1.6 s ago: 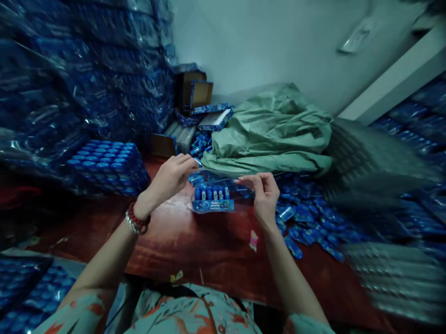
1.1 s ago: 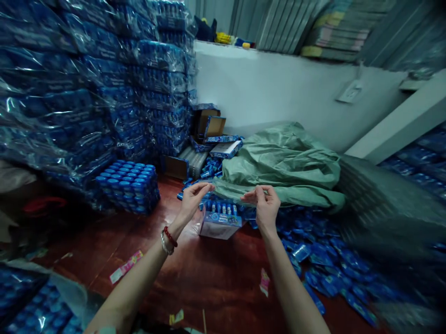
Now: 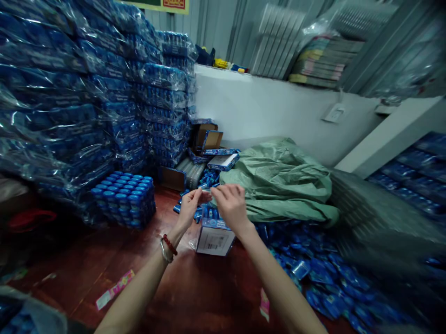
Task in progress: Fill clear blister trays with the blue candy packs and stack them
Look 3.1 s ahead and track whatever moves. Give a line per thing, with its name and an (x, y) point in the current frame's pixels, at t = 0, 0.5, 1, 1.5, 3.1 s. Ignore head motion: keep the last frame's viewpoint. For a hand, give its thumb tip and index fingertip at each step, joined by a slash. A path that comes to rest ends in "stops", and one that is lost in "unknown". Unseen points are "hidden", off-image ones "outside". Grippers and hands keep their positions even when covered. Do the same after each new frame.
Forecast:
bagged box of blue candy packs: (215, 234) (216, 234) (215, 230) (218, 232) (194, 277)
left hand: (202, 188)/(207, 195) (207, 200)/(209, 201) (199, 194)/(200, 199) (206, 255)/(218, 261) (183, 241)/(188, 242)
right hand: (219, 191)/(214, 187) (228, 180)/(226, 184) (243, 254)/(228, 236) (239, 237)/(233, 222) (216, 278)/(213, 281)

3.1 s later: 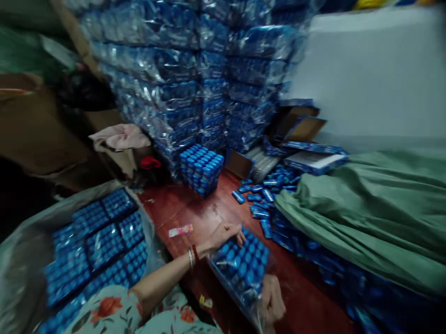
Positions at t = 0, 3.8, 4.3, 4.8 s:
blister tray of blue candy packs: (201, 159) (201, 159) (200, 157) (240, 235)
shallow blue cardboard box: (239, 164) (242, 241) (240, 245) (240, 245)
left hand: (239, 226)/(243, 230) (253, 281)/(257, 266) (189, 156)/(179, 160) (231, 237)/(222, 214)
right hand: (265, 282)/(259, 281) (282, 236)/(273, 231) (215, 140)/(206, 150) (251, 240)/(261, 227)

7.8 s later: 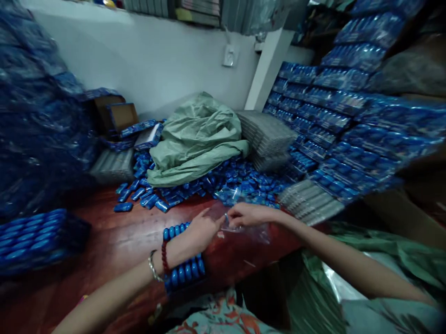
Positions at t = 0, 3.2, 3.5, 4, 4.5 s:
blister tray of blue candy packs: (183, 260) hidden hidden hidden (171, 232)
shallow blue cardboard box: (187, 284) hidden hidden hidden (170, 256)
clear plastic bag: (245, 219) hidden hidden hidden (169, 224)

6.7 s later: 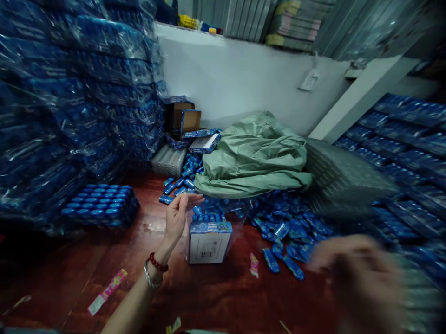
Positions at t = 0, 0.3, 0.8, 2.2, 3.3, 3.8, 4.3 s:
blister tray of blue candy packs: (209, 223) (213, 222) (213, 235) (174, 268) outside outside outside
shallow blue cardboard box: (208, 245) (208, 244) (220, 250) (170, 293) hidden hidden hidden
clear plastic bag: (210, 227) (215, 226) (220, 242) (173, 279) outside outside outside
left hand: (189, 194)/(197, 197) (189, 205)/(199, 211) (201, 271)/(210, 273) (152, 230)/(161, 230) outside unknown
right hand: (294, 252)/(282, 250) (199, 247)/(200, 226) (254, 239)/(249, 222) (192, 279)/(179, 266) (127, 292)/(126, 284) unknown

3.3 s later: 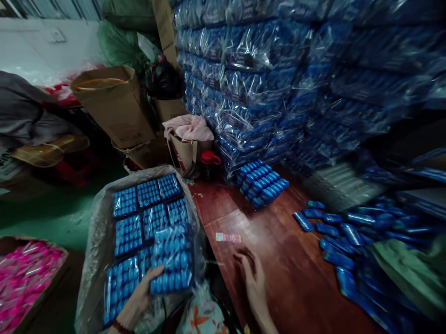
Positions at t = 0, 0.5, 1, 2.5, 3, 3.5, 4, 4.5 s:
blister tray of blue candy packs: (172, 259) (170, 212) (169, 179) (169, 179) (169, 179) (169, 179) hidden hidden
clear plastic bag: (176, 259) (172, 212) (169, 179) (169, 179) (169, 179) (169, 179) hidden hidden
shallow blue cardboard box: outside outside outside (409, 280) (343, 319) (343, 319) outside outside
white-bottomed blue cardboard box: outside outside outside (321, 203) (301, 214) (297, 209) stops
blister tray of blue candy packs: (261, 179) (261, 179) (261, 179) (261, 174) (261, 179) (260, 185) (274, 308) (270, 300)

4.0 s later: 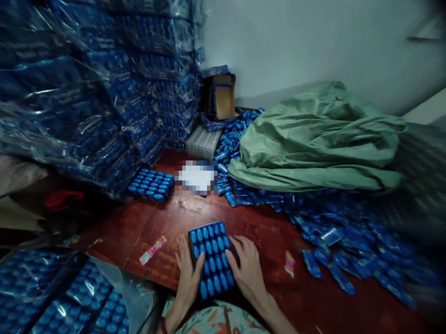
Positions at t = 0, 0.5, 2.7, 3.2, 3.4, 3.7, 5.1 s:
shallow blue cardboard box: (211, 275) (217, 289) (227, 256) stops
blister tray of blue candy packs: (213, 259) (214, 256) (251, 257) stops
clear plastic bag: hidden hidden outside outside outside outside (269, 207)
left hand: (199, 248)/(183, 232) (213, 229)/(201, 216) unknown
right hand: (228, 248)/(228, 232) (216, 224)/(215, 217) outside outside outside outside (276, 198)/(292, 200)

